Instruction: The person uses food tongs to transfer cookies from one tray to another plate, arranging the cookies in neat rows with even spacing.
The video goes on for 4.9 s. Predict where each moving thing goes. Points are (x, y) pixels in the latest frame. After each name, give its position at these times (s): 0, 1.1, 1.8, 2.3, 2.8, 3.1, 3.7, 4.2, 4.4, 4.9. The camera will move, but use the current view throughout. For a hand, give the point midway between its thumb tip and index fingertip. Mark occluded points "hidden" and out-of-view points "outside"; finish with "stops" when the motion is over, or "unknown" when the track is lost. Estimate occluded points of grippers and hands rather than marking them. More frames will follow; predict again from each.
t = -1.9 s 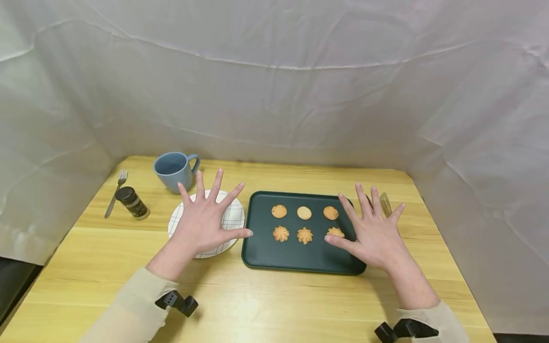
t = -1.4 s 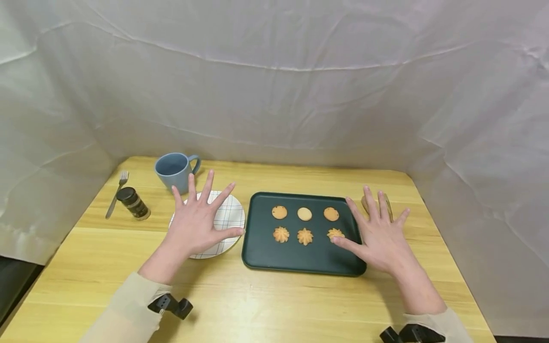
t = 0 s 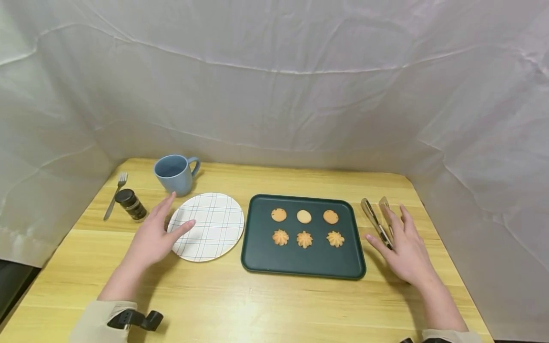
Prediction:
metal food tongs: (382, 221) (382, 221) (380, 221) (379, 215) (368, 218) (358, 220) (353, 223) stops
left hand: (185, 206) (176, 215) stops
right hand: (379, 220) (387, 227) (387, 229) (388, 223) (375, 226) (367, 227) (360, 229) stops

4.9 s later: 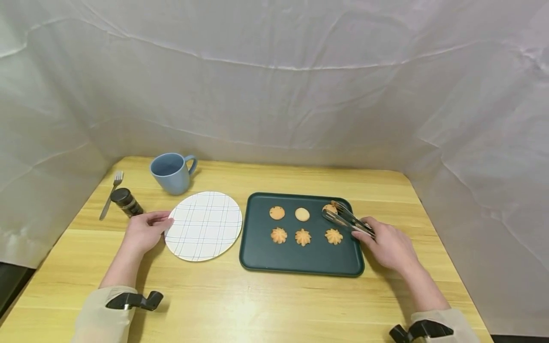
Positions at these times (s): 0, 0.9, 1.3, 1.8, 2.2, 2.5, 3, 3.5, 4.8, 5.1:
metal food tongs: (350, 220) (348, 218) (347, 218) (350, 217) (350, 217) (349, 216) (344, 213) (335, 210) (284, 202) (274, 203)
round golden cookie: (329, 211) (329, 211) (328, 209) (331, 207) (330, 208) (328, 208) (320, 205) (312, 201) (262, 197) (252, 199)
right hand: (358, 226) (357, 223) (357, 224) (359, 223) (359, 224) (357, 224) (352, 219) (345, 217) (294, 209) (282, 210)

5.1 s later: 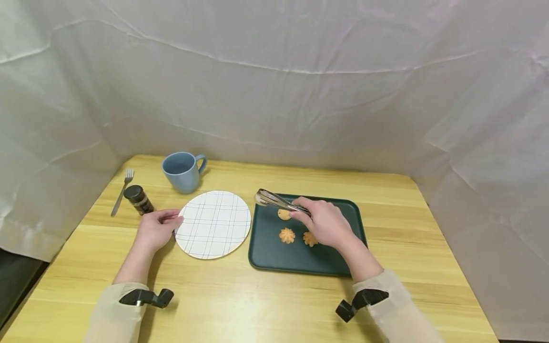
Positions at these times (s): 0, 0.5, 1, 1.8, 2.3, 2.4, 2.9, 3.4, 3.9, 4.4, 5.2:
metal food tongs: (283, 203) (265, 208) (255, 213) (253, 215) (253, 211) (253, 209) (266, 205) (292, 206) (316, 210) (329, 211) (332, 218)
round golden cookie: (262, 199) (245, 205) (235, 211) (234, 217) stops
right hand: (292, 210) (274, 214) (265, 218) (262, 219) (263, 216) (264, 215) (278, 211) (305, 212) (326, 214) (338, 217) (342, 222)

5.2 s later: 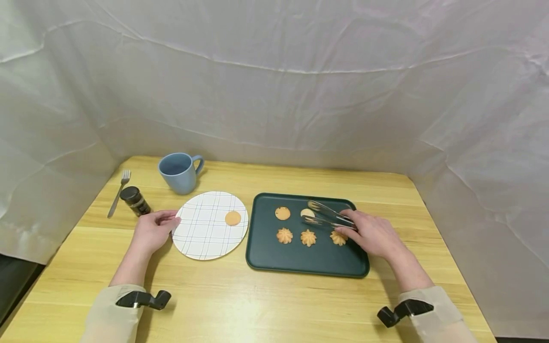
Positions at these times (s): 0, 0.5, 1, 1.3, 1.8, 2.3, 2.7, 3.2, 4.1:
metal food tongs: (329, 217) (329, 216) (330, 217) (330, 216) (327, 214) (317, 211) (302, 208) (281, 207) (248, 208)
round pale cookie: (307, 215) (307, 215) (308, 214) (308, 214) (305, 213) (294, 210) (280, 207) (260, 208) (227, 210)
right hand: (340, 221) (339, 221) (339, 221) (339, 221) (337, 219) (328, 216) (314, 214) (294, 212) (260, 211)

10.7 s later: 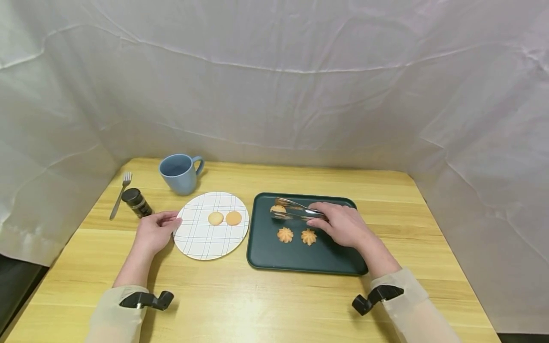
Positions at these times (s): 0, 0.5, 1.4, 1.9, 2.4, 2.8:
metal food tongs: (300, 211) (289, 212) (269, 213) (253, 213) (238, 214) hidden
round speckled golden cookie: (278, 211) (267, 212) (248, 214) (232, 215) (217, 216) hidden
right hand: (309, 215) (299, 216) (281, 216) (265, 216) (250, 214) unknown

